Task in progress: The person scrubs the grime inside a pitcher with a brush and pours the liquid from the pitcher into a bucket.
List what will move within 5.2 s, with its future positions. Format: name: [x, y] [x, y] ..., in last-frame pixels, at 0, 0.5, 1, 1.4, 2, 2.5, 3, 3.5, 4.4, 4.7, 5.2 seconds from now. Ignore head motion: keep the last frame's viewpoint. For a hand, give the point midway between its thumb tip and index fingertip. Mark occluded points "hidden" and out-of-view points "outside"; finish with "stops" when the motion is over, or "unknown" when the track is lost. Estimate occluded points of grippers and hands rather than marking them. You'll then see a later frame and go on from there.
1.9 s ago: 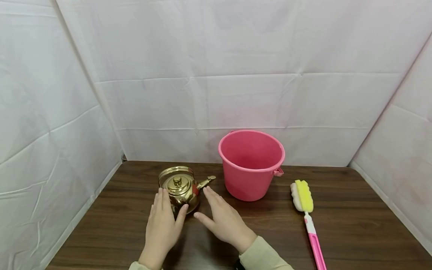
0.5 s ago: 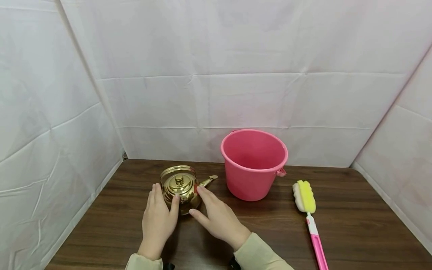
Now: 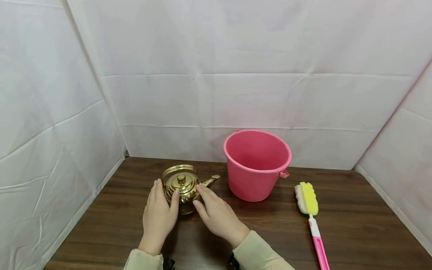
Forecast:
left hand: [172, 182] [171, 181] [171, 180] [171, 179] [170, 175] [168, 173] [169, 174] [168, 175] [167, 176] [167, 178] [167, 179]
right hand: [197, 191] [196, 190] [193, 186] [191, 184] [188, 182] [186, 180] stops

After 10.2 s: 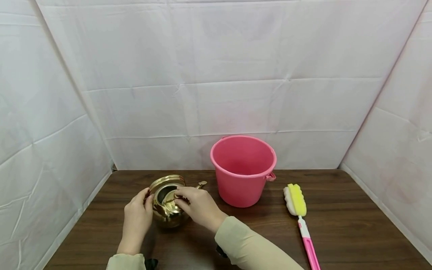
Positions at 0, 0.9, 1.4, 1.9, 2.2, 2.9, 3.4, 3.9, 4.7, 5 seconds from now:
gold teapot lid with knob: [175, 201] [181, 204] [189, 206] [194, 207] [198, 208] [203, 207] [205, 207] [208, 209] [216, 214] [218, 216]
right hand: [177, 195] [183, 197] [192, 199] [197, 200] [200, 201] [206, 201] [207, 199] [209, 201] [217, 206] [219, 207]

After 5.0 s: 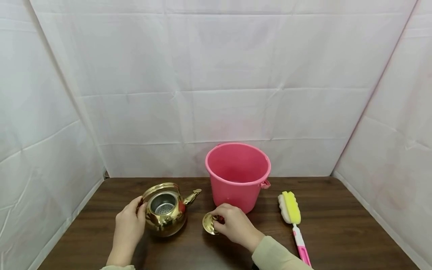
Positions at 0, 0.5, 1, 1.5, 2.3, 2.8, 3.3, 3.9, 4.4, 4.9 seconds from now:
gold teapot lid with knob: [213, 224] [216, 224] [218, 224] [220, 224] [228, 224] [233, 224] [238, 224] [241, 225] [243, 226] [245, 226]
right hand: [214, 215] [217, 216] [219, 216] [221, 216] [228, 216] [234, 216] [239, 217] [241, 217] [243, 219] [245, 219]

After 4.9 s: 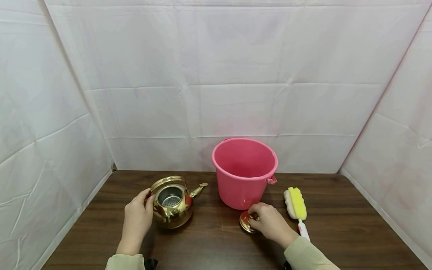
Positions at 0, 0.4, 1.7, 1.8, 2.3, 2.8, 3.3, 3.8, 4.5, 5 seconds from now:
right hand: [250, 214] [251, 215] [243, 211] [242, 211] [238, 211] [234, 210] [230, 211] [227, 210] [223, 209] unknown

